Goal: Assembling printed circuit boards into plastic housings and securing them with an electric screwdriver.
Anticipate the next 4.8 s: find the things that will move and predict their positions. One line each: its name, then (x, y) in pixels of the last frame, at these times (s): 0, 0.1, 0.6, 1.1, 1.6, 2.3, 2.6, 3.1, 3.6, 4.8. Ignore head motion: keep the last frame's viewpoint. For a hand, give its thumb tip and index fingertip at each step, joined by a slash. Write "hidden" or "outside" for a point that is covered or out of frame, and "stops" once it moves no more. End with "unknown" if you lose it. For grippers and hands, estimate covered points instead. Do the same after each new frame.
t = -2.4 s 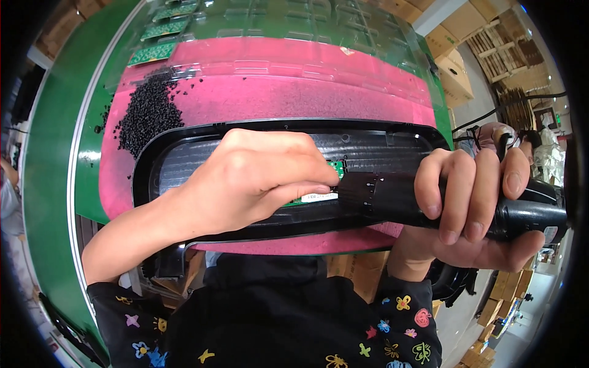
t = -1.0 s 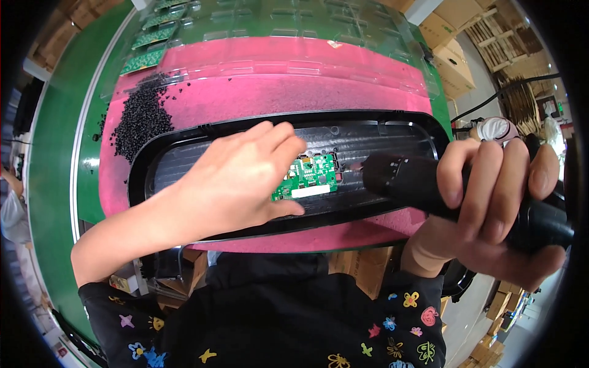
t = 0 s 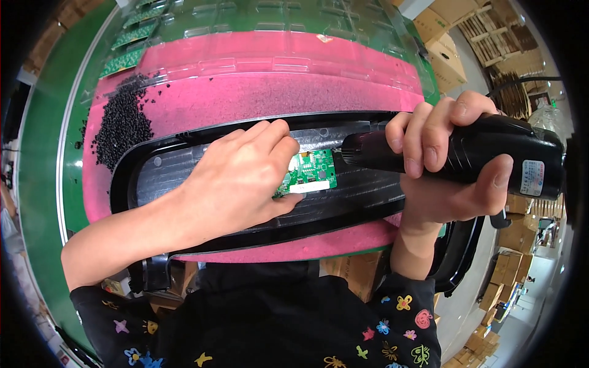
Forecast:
black electric screwdriver: (456, 154) (455, 153) (448, 148) (430, 109) (446, 143) (453, 193) (449, 205) (444, 214) (461, 179) (450, 258)
left hand: (285, 192)/(290, 154) (285, 192)/(290, 155) (286, 194)/(291, 155) (287, 195)/(292, 156) (292, 194)/(292, 154) (306, 184)/(298, 171) (310, 199)/(302, 182) (296, 186)/(306, 171) (281, 196)/(283, 186) (270, 200)/(269, 185)
right hand: (522, 168)/(459, 101) (522, 168)/(456, 100) (513, 159)/(441, 95) (467, 118)/(390, 79) (517, 158)/(435, 88) (546, 239)/(529, 180) (539, 254)/(526, 188) (521, 286)/(512, 190) (520, 210)/(455, 137) unknown

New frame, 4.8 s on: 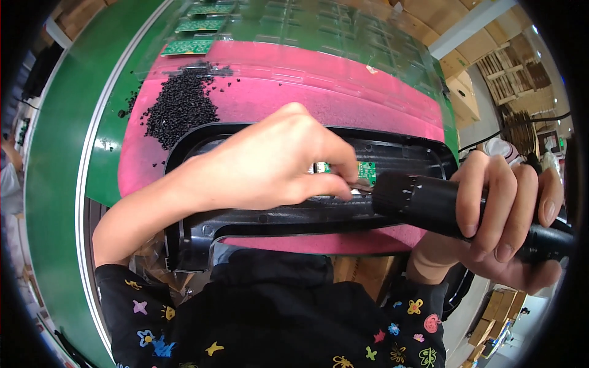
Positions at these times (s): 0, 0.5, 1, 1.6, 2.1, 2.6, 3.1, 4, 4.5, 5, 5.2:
black electric screwdriver: (474, 213) (436, 149) (407, 122) (414, 195) (437, 223) (430, 180) (424, 159) (388, 68) stops
black plastic housing: (308, 193) (308, 193) (308, 193) (308, 193) (308, 193) (308, 193) (308, 193) (45, 166) (42, 219) (46, 261) (46, 261)
black plastic housing: hidden hidden hidden hidden hidden hidden (468, 249) (468, 249) (465, 242) (490, 186) (387, 195)
left hand: (337, 190)/(337, 177) (204, 102)/(206, 82) (197, 93)/(195, 89) (263, 175)/(258, 156) (270, 220)/(289, 152) (182, 115)/(180, 86) (152, 176)/(147, 197) (59, 250)/(56, 207) (33, 228)/(46, 193) (98, 219)/(88, 205) (231, 222)/(233, 205)
right hand: (541, 283)/(545, 210) (492, 161)/(416, 105) (460, 124)/(388, 97) (542, 285)/(527, 170) (512, 320)/(504, 192) (482, 201)/(417, 147) (448, 150)/(389, 124) (523, 203)/(532, 199) (456, 238)/(464, 239) (471, 239)/(473, 241) (422, 261)/(426, 261)

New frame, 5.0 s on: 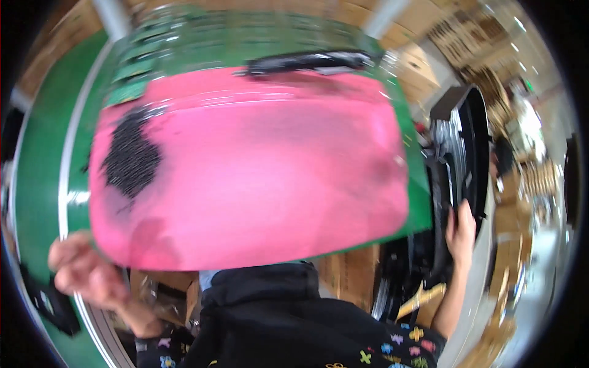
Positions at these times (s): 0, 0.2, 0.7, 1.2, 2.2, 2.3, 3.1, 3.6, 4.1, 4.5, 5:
black electric screwdriver: (308, 62) (308, 62) (308, 62) (308, 62) (308, 62) (308, 62) (308, 62) (308, 62) (308, 62) (329, 64) (401, 37)
black plastic housing: (463, 156) (357, 189) (284, 188) (276, 190) (289, 209) (289, 209) (289, 209) (289, 209) (264, 200) (278, 200) (278, 200)
green circuit board: hidden (207, 3) (207, 3) (225, 26) (311, 160) (312, 164) (303, 189) stops
left hand: (84, 265)/(73, 252) (199, 248)/(197, 231) (165, 234)/(161, 225) (162, 236)/(157, 234) (283, 154)/(293, 131) (282, 161)/(293, 133) (270, 216)/(275, 173) (271, 215)/(276, 172) (160, 140)/(160, 118) (147, 153)/(152, 141) (155, 137)/(160, 126)
right hand: (455, 213)/(457, 215) (407, 247)/(410, 246) (219, 34)/(214, 19) (207, 19)/(215, 3) (360, 177)/(382, 127) (358, 182)/(378, 132) (340, 203)/(336, 167) (340, 202)/(336, 168) (382, 172)/(393, 130) (294, 60)/(318, 51) (392, 34)/(398, 14)

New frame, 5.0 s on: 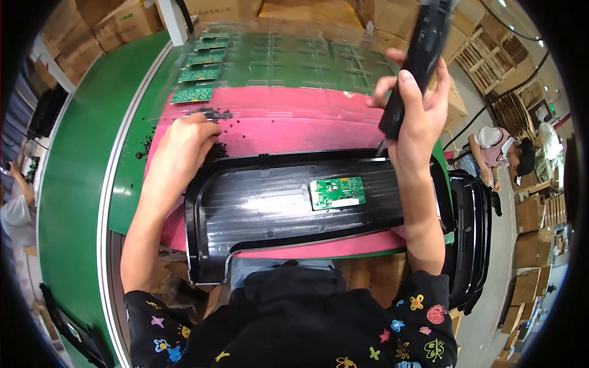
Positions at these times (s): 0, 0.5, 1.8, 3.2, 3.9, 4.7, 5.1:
black electric screwdriver: (414, 69) (424, 158) (430, 182) (422, 142) (423, 140) (425, 153) (435, 162)
left hand: (214, 142)/(219, 132) (336, 189)/(341, 178) (329, 199)/(330, 185) (299, 201)/(309, 197) (298, 199)/(312, 195) (325, 193)/(329, 184) (334, 205)/(339, 169)
right hand: (407, 67)/(413, 49) (490, 132)/(457, 116) (499, 221)/(466, 169) (451, 129)/(414, 121) (455, 123)/(418, 117) (488, 135)/(450, 122) (504, 162)/(468, 135)

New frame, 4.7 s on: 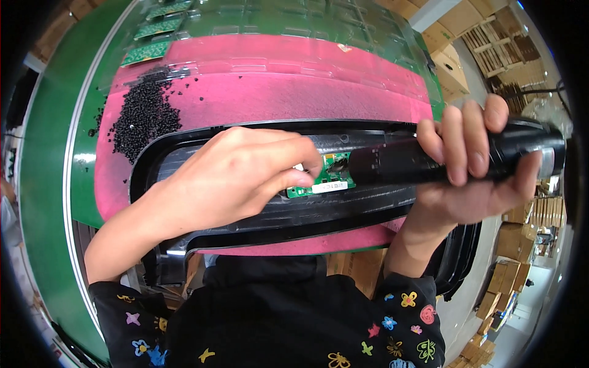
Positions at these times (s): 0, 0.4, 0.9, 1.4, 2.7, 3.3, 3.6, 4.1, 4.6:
black electric screwdriver: (456, 156) (467, 174) (464, 153) (452, 135) (448, 196) (447, 208) (434, 181) (405, 158) (370, 97)
left hand: (299, 180)/(306, 169) (312, 193)/(322, 147) (305, 193)/(310, 155) (302, 194)/(311, 156) (327, 193)/(319, 199) (319, 195)/(313, 173) (305, 139)/(295, 136) (284, 119)/(273, 113) (283, 135)/(279, 123)
right hand: (540, 158)/(499, 121) (549, 204)/(518, 148) (533, 160)/(481, 111) (502, 128)/(446, 99) (537, 213)/(515, 173) (522, 272)/(516, 215) (506, 247)/(470, 162) (485, 176)/(395, 110) (382, 75)/(324, 74)

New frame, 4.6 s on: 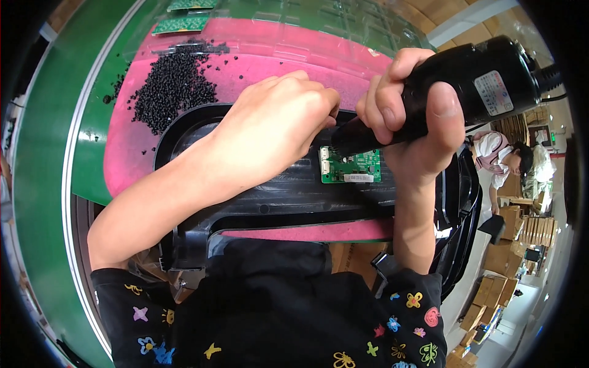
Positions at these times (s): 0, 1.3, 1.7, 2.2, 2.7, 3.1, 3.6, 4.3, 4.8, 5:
black electric screwdriver: (433, 99) (469, 192) (464, 170) (458, 175) (446, 181) (442, 177) (478, 192) (482, 207) (484, 177) (482, 171)
left hand: (324, 124)/(322, 112) (344, 174)/(344, 161) (331, 167)/(332, 152) (329, 145)/(330, 136) (332, 132)/(327, 125) (325, 152)/(327, 141) (340, 164)/(348, 153) (333, 172)/(351, 158) (284, 187)/outside (109, 110)/(110, 25)
right hand: (450, 86)/(391, 74) (534, 247)/(526, 188) (528, 197)/(471, 130) (523, 211)/(472, 146) (477, 259)/(424, 158) (485, 225)/(417, 141) (541, 253)/(529, 187) (533, 277)/(530, 203) (521, 193)/(483, 151) (514, 180)/(479, 140)

